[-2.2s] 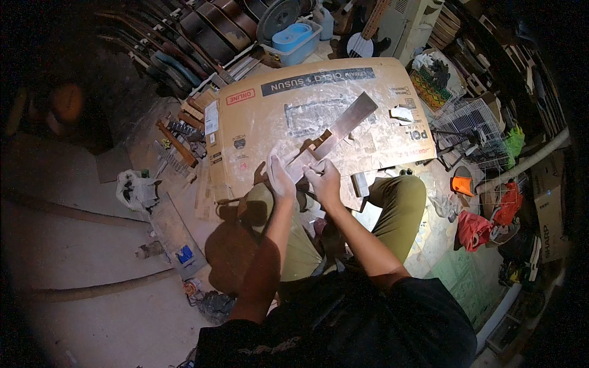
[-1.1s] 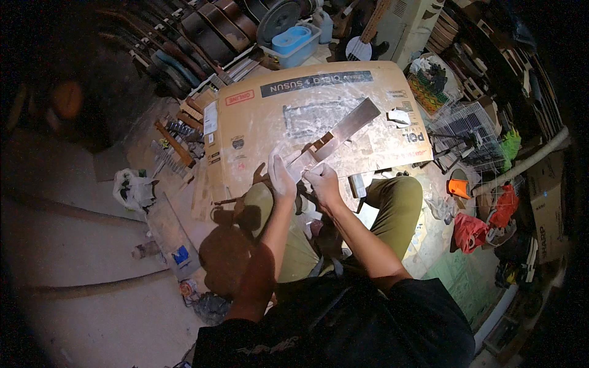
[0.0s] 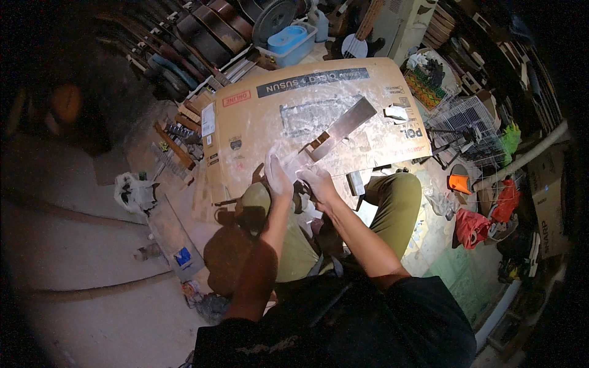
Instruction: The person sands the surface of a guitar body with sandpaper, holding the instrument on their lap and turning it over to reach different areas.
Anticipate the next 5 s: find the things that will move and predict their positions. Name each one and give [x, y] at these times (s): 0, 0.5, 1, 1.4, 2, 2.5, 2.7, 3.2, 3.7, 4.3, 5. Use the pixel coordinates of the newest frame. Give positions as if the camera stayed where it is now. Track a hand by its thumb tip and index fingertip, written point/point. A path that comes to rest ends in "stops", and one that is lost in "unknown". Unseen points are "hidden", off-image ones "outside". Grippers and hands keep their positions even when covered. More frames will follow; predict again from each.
wooden guitar body: [322, 148] [318, 149] [317, 148] [312, 148] [310, 145] [303, 138] [292, 131] [311, 141] [317, 147] stops
small folded sandpaper piece: [304, 171] [306, 170] [305, 167] [300, 172] [302, 174] [307, 175] [310, 175] [316, 176] [303, 170] [298, 178] [294, 182]
left hand: [273, 155]/[278, 148] [268, 159]/[271, 155] [265, 157]/[271, 152] [261, 159]/[263, 152] [261, 151]/[262, 140] [252, 143]/[252, 130] [251, 142]/[247, 129] [259, 151]/[264, 141] [265, 154]/[272, 142] [262, 153]/[277, 143] [256, 156]/[273, 144]
right hand: [301, 170]/[308, 174] [299, 173]/[305, 174] [295, 170]/[301, 173] [292, 174]/[301, 178] [293, 191]/[296, 162] [280, 193]/[271, 169] [284, 184]/[275, 158] [309, 176]/[313, 175] [294, 171]/[300, 175] [291, 178]/[294, 183] [289, 178]/[286, 177]

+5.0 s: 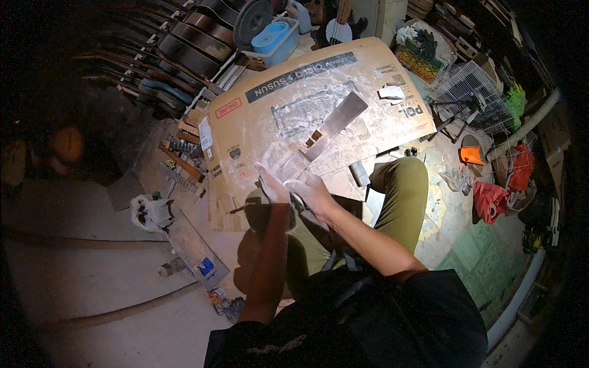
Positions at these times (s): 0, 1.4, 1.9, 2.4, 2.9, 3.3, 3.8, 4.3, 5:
wooden guitar body: [317, 146] [321, 146] [315, 147] [314, 147] [314, 147] [315, 145] [314, 146] [315, 143] [292, 129]
small folded sandpaper piece: [294, 182] [296, 182] [293, 183] [294, 182] [294, 181] [296, 176] [295, 178] [294, 208] [347, 182]
left hand: [252, 163]/[269, 146] [246, 168]/[269, 147] [246, 168]/[269, 147] [248, 166]/[271, 145] [246, 167]/[269, 147] [247, 165]/[271, 145] [246, 168]/[270, 146] [255, 157]/[275, 142] [239, 137]/[244, 136]
right hand: [289, 180]/[287, 179] [288, 181]/[291, 185] [289, 178]/[290, 181] [292, 180]/[294, 181] [291, 178]/[294, 182] [290, 177]/[296, 181] [289, 177]/[292, 180] [290, 203]/[292, 175] [341, 187]/[345, 181]

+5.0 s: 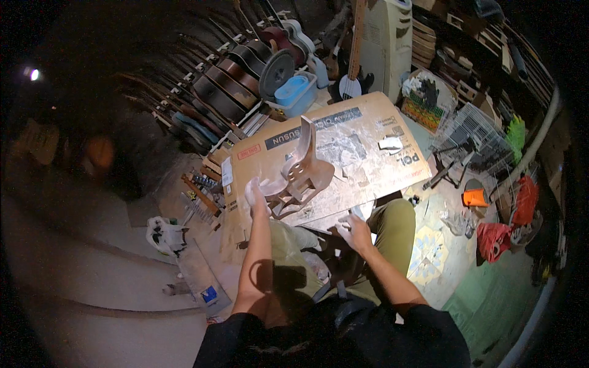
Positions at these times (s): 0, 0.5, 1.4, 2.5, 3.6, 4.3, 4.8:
wooden guitar body: [300, 176] [296, 175] [304, 173] [299, 182] [282, 191] [287, 185] [301, 176]
small folded sandpaper piece: [343, 223] [341, 227] [356, 223] hidden hidden hidden hidden
left hand: [254, 178]/[259, 178] [255, 179]/[253, 178] [272, 181]/[264, 177] [264, 182]/[255, 181] [209, 201]/[228, 193] [209, 211]/[215, 206] [321, 221]/[317, 220]
right hand: [338, 227]/[343, 222] [336, 228]/[341, 228] [354, 223]/[354, 222] [381, 211]/[375, 205] [317, 267]/[317, 271] [322, 272]/[324, 275] [335, 253]/[329, 241]

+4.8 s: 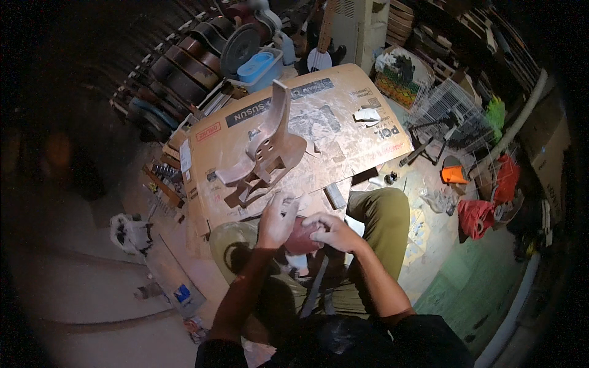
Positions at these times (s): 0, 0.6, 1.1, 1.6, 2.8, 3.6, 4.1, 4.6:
dark red sandpaper sheet: [302, 237] [328, 229] [321, 218] [319, 230] [317, 232] [317, 223] [315, 236] [322, 233]
left hand: [295, 203]/[290, 202] [323, 222]/[323, 213] [315, 208]/[315, 203] [323, 223]/[321, 214] [315, 207]/[310, 208] [312, 216]/[305, 214] [322, 225]/[317, 211] [325, 219]/[323, 212]
right hand: [313, 239]/[305, 225] [339, 209]/[333, 205] [345, 217]/[348, 226] [359, 208]/[353, 218] [374, 236]/[376, 253] [412, 221]/[420, 214] [334, 232]/[331, 223] [337, 219]/[337, 209]

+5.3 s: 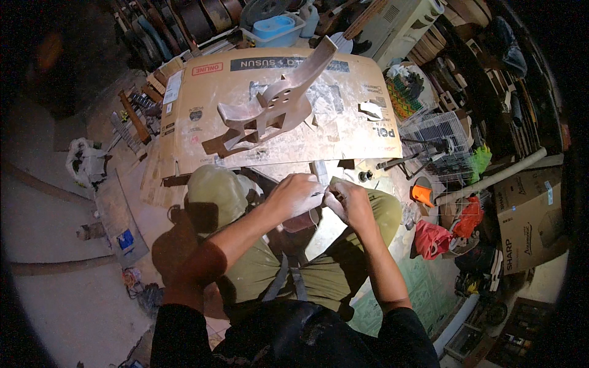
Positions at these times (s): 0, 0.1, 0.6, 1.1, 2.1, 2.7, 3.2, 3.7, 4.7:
dark red sandpaper sheet: [303, 216] [300, 219] [297, 210] [281, 180] [300, 201] [279, 221] [279, 221] [279, 221] hidden
small torn sandpaper piece: hidden hidden hidden [331, 164] [349, 167] [349, 171] [300, 157] [251, 126] [244, 119]
left hand: [320, 198]/[319, 193] [320, 198]/[318, 194] [318, 187]/[316, 181] [322, 198]/[327, 191] [303, 211]/[310, 205] [234, 129]/[229, 128] [219, 89]/[231, 104] [210, 106]/[232, 117] [203, 112]/[224, 119]
right hand: [326, 199]/[332, 191] [325, 197]/[332, 190] [324, 181]/[325, 180] [332, 153]/[332, 164] [357, 157]/[352, 163] [344, 174]/[342, 171] [298, 173]/[296, 156] [258, 156]/[251, 128] [250, 154]/[249, 123]

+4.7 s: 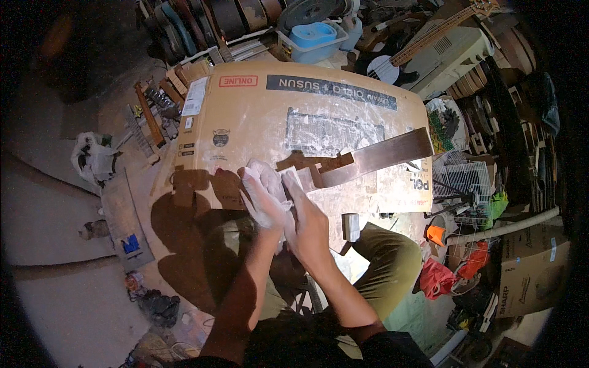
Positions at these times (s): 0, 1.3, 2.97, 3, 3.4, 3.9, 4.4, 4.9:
small torn sandpaper piece: [288, 175] [299, 175] [297, 189] [298, 188] [297, 166] [299, 176] [293, 189] [294, 194]
left hand: [241, 172]/[266, 178] [244, 180]/[270, 188] [241, 188]/[267, 190] [241, 187]/[266, 190] [246, 178]/[265, 186] [241, 188]/[270, 190] [248, 190]/[268, 190] [237, 198]/[270, 192]

